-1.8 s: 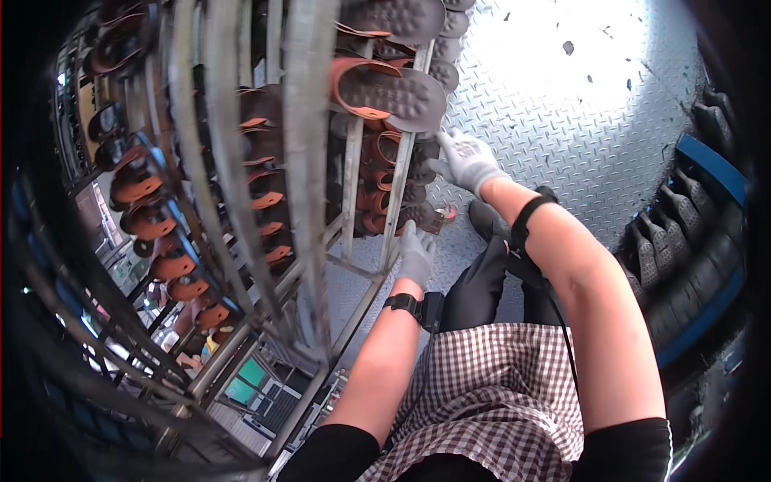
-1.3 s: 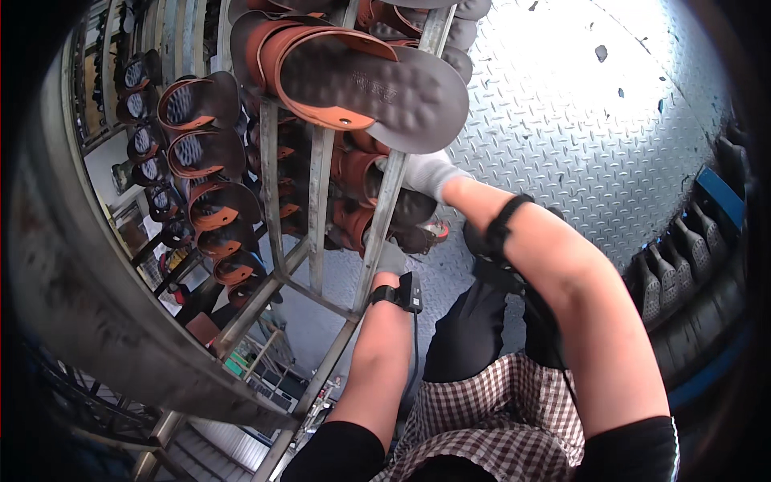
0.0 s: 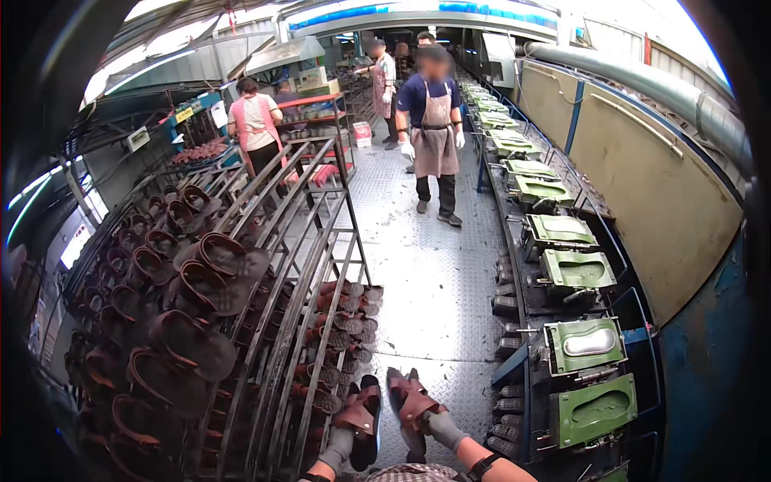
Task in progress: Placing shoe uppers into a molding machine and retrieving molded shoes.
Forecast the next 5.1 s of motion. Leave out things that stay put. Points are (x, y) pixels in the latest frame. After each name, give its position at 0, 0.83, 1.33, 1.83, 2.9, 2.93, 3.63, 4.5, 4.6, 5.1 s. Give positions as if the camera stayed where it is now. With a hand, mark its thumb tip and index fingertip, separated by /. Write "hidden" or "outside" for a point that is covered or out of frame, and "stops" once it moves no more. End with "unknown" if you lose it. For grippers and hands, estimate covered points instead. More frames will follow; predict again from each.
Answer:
brown sandal upper with blue insole: (352, 416) (318, 449) (286, 439) (308, 454) (306, 458) (306, 459) (311, 460) (324, 468) (333, 470) (461, 427)
brown sandal upper with blue insole: (365, 419) (337, 472) (314, 460) (332, 479) (337, 469) (337, 471) (342, 471) (355, 476) (367, 477) (471, 454)
brown sandal upper with blue insole: (404, 412) (484, 440) (480, 435) (494, 448) (405, 385) (403, 388) (374, 384) (463, 429) (475, 445) outside
brown sandal upper with blue insole: (420, 404) (495, 431) (490, 431) (506, 449) (422, 376) (420, 379) (400, 353) (482, 429) (495, 447) outside
left hand: (353, 432)/(349, 423) (320, 476)/(311, 459) outside/(305, 470) (315, 451)/(308, 435) (305, 475)/(298, 464) (305, 475)/(297, 465) outside/(305, 480) outside/(336, 476) (351, 477)/(351, 466) (456, 444)/(459, 433)
right hand: (421, 414)/(419, 410) (487, 431)/(488, 435) (487, 428)/(480, 428) (492, 456)/(489, 453) (420, 383)/(414, 370) (416, 382)/(409, 369) (383, 358)/(383, 333) (473, 424)/(470, 418) (484, 436)/(481, 437) outside

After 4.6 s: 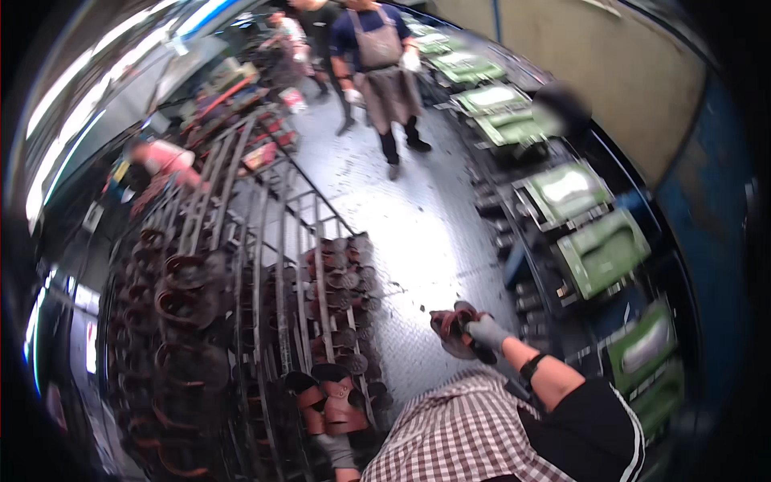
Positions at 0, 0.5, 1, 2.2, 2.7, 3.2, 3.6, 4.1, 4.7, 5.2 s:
brown sandal upper with blue insole: (308, 404) (439, 321) (634, 421) hidden hidden hidden hidden hidden hidden hidden
brown sandal upper with blue insole: (341, 401) (450, 343) (611, 426) hidden hidden hidden hidden hidden hidden hidden
brown sandal upper with blue insole: (452, 333) (522, 384) (605, 473) hidden hidden hidden hidden hidden hidden hidden
brown sandal upper with blue insole: (472, 328) (554, 369) outside hidden hidden hidden hidden hidden hidden hidden
left hand: (328, 406)/(326, 394) (432, 338)/(433, 325) (610, 420)/(618, 402) unknown
right hand: (465, 322)/(463, 325) (537, 396)/(549, 380) outside outside outside unknown

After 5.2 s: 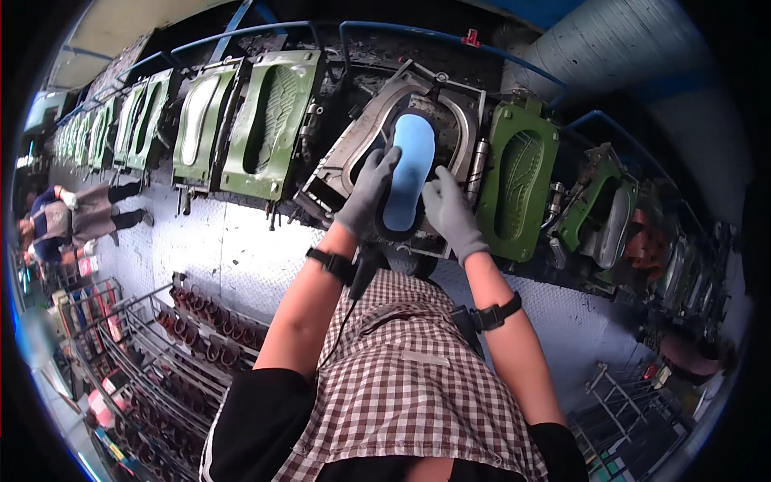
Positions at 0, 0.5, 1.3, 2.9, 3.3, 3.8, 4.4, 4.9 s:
brown sandal upper with blue insole: (407, 172) (427, 158) (443, 154) stops
brown sandal upper with blue insole: (638, 241) (638, 241) (634, 241) (653, 201) (644, 199) (612, 243) (621, 232) (630, 229)
left hand: (397, 159)/(394, 154) (439, 140)/(426, 111) (601, 212)/(599, 201) (606, 215)/(602, 213) (605, 234)/(600, 223) (585, 256)/(584, 243) (619, 214)/(609, 205) (552, 301)/(542, 289)
right hand: (420, 190)/(431, 177) (442, 171)/(458, 155) (617, 267)/(623, 271) (620, 215)/(622, 203) (613, 225)/(609, 212) (601, 266)/(600, 254) (614, 230)/(622, 215) (651, 270)/(670, 256)

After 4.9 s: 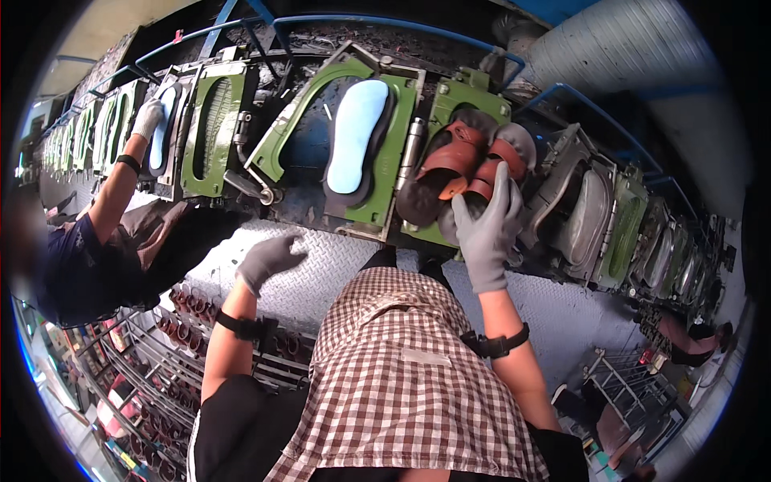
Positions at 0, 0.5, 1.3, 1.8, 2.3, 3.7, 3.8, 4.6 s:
brown sandal upper with blue insole: (446, 166) (446, 166) (446, 166) (446, 166) (446, 166) (681, 275) (685, 276) (679, 223)
brown sandal upper with blue insole: (499, 175) (568, 233) (611, 225) (627, 186) (576, 233) (606, 219) stops
left hand: (302, 245)/(303, 232) (384, 130)/(396, 112) (597, 223)/(587, 191) (572, 203)/(567, 202) (561, 229)/(550, 216) (656, 271)/(657, 247) (656, 272)/(655, 247) (654, 246)/(648, 238)
right hand: (460, 196)/(496, 166) (575, 235)/(591, 221) (605, 258)/(606, 246) (613, 210)/(616, 202) (578, 249)/(585, 231) (660, 287)/(661, 282) (664, 289)/(664, 284) (665, 238)/(665, 231)

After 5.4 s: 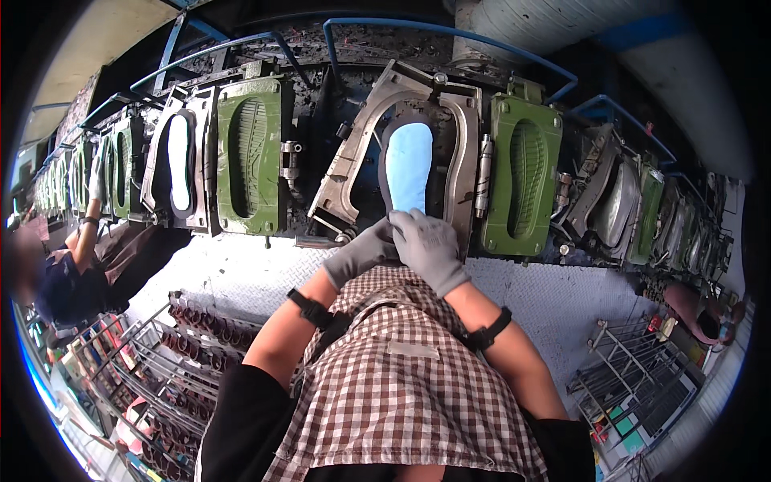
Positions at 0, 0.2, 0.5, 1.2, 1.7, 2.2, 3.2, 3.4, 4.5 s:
brown sandal upper with blue insole: (407, 171) (408, 186) (407, 190) (418, 174) (350, 231) stops
brown sandal upper with blue insole: hidden hidden hidden hidden hidden hidden (255, 358) (253, 365) (248, 337)
brown sandal upper with blue insole: hidden hidden hidden hidden hidden hidden (216, 349) (226, 346) (328, 333)
brown sandal upper with blue insole: hidden hidden hidden hidden hidden hidden (210, 333) (220, 333) (355, 313)
left hand: (405, 253)/(411, 235) (405, 216)/(409, 188) (410, 172)/(413, 162) (418, 237)/(407, 211) (299, 365)/(300, 363) (264, 369)/(269, 366) (258, 350)/(263, 348) (260, 356)/(265, 354) (268, 346)/(262, 331)
right hand: (394, 232)/(396, 221) (416, 209)/(422, 193) (419, 196)/(434, 186) (429, 216)/(427, 197) (298, 314)/(290, 304) (230, 339)/(224, 327) (219, 336)/(216, 334) (227, 336)/(225, 331) (356, 343)/(367, 339)

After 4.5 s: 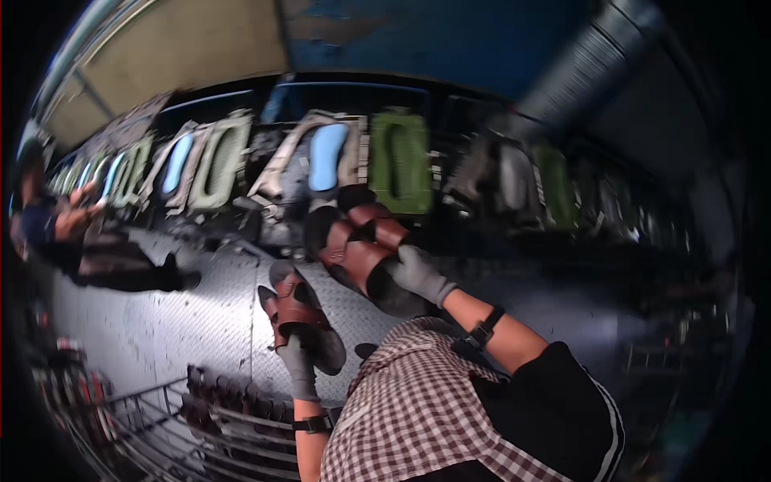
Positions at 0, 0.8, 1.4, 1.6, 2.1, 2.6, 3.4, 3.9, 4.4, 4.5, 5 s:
brown sandal upper with blue insole: (275, 316) (608, 203) (608, 199) (592, 189) (533, 162) (524, 199) (531, 176) (553, 171) stops
brown sandal upper with blue insole: (305, 316) (621, 226) (648, 209) (648, 209) (648, 209) (648, 209) (648, 209) (639, 211) (658, 196) (665, 189) (644, 185)
brown sandal upper with blue insole: (359, 259) (641, 221) (658, 217) stops
brown sandal upper with blue insole: (377, 223) (655, 229) (665, 227) stops
left hand: (299, 330)/(291, 317) (620, 216)/(612, 219) (602, 205)/(600, 209) (519, 168)/(507, 167) (514, 190)/(516, 197) (532, 176)/(514, 170) (530, 188)/(511, 172) (631, 225)/(622, 219) (615, 215)/(611, 211) (624, 221)/(617, 218) (633, 230)/(623, 218)
right hand: (389, 264)/(399, 260) (646, 234)/(647, 244) (615, 230)/(613, 222) (599, 210)/(596, 205) (534, 195)/(534, 185) (530, 207)/(532, 206) (599, 211)/(604, 204) (638, 243)/(636, 246) (671, 209)/(671, 205) (672, 200)/(673, 196) (638, 215)/(637, 214)

